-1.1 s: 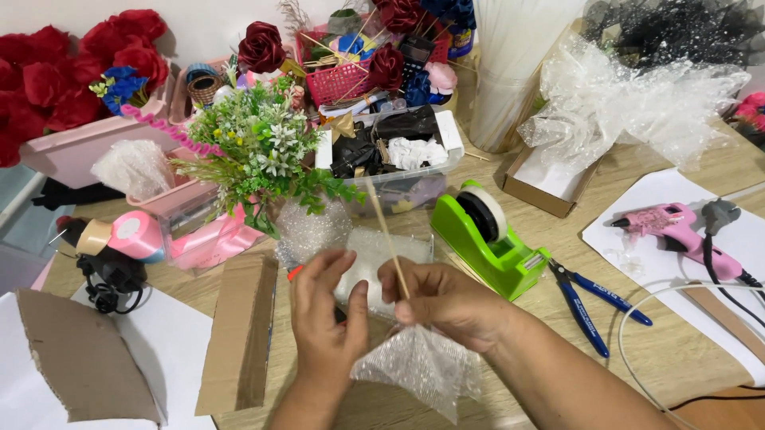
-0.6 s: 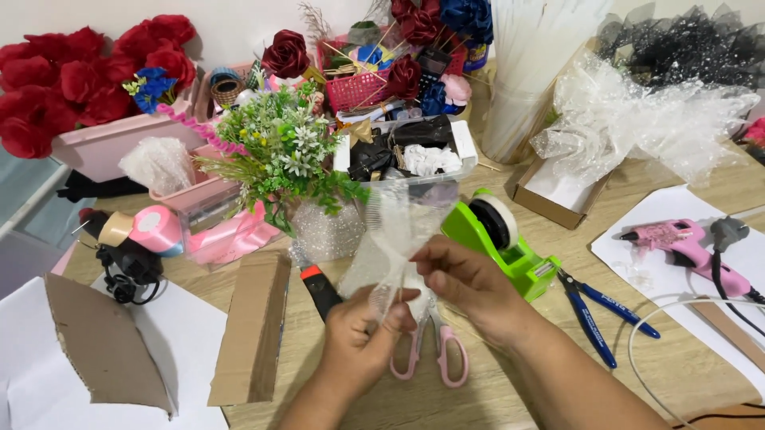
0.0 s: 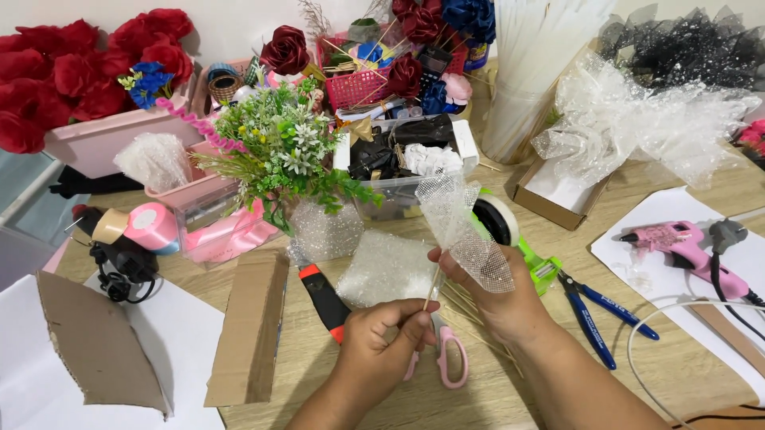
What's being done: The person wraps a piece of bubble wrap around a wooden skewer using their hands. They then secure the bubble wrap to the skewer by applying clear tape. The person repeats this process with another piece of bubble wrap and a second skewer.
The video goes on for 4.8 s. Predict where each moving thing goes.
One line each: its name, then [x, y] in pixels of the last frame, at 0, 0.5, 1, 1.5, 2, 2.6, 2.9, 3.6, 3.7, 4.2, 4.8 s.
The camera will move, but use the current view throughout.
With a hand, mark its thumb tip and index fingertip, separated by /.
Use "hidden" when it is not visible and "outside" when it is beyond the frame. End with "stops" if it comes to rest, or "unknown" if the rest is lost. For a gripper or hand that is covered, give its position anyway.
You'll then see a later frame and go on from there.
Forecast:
white bubble wrap piece: [460, 229] [462, 225] [456, 225] [442, 230] [448, 225] [404, 201] [387, 200] [359, 277] [362, 279] [346, 293] [351, 296]
wooden skewer: [430, 293] [435, 292] [433, 298] [432, 304] [432, 305] [411, 290] [420, 268] [415, 265] [419, 266] [423, 232] [429, 234]
left hand: [425, 314]/[438, 309] [427, 317]/[440, 309] [430, 319]/[442, 317] [432, 319]/[441, 317] [433, 321]/[442, 323] [415, 302]/[425, 310] [384, 289]/[389, 277] [371, 273]/[373, 273] [378, 278]/[375, 275] [366, 282]/[365, 280] [373, 285]/[372, 284]
right hand: [444, 256]/[439, 257] [449, 255]/[450, 250] [442, 258]/[442, 250] [434, 260]/[431, 259] [441, 258]/[436, 244] [409, 282]/[406, 278] [418, 271]/[410, 266] [433, 257]/[419, 255] [447, 251]/[425, 257] [584, 219]/[586, 195] [530, 255]/[537, 263]

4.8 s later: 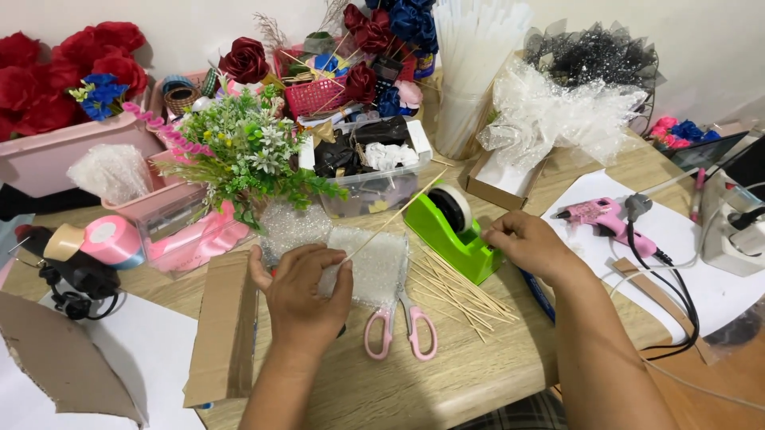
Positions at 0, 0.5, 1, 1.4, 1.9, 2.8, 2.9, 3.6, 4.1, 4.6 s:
white bubble wrap piece: [327, 278] [325, 282] [329, 287] [331, 285] [364, 296] [375, 298] [375, 298] [377, 303] [375, 312] [376, 316]
wooden skewer: [394, 216] [387, 217] [392, 214] [396, 213] [398, 209] [407, 203] [407, 204] [418, 214] [419, 216] [426, 226]
strip of clear tape: [476, 227] [507, 245] [497, 257] [504, 261] [386, 287] [377, 264] [377, 265] [378, 272] [379, 274] hidden
left hand: [347, 267]/[346, 265] [344, 265]/[340, 266] [349, 272]/[345, 276] [354, 271]/[347, 273] [369, 270]/[362, 271] [374, 270]/[371, 267] [374, 270]/[372, 268] [372, 269]/[374, 274] [373, 273]/[376, 283] [379, 278]/[380, 288]
right hand: [484, 234]/[491, 241] [517, 245]/[516, 253] [502, 260]/[497, 267] [508, 270]/[513, 282] [392, 291]/[404, 301] [379, 261]/[388, 272] [378, 262]/[387, 271] [378, 271]/[387, 276] [383, 275]/[369, 242] [382, 273]/[378, 274]

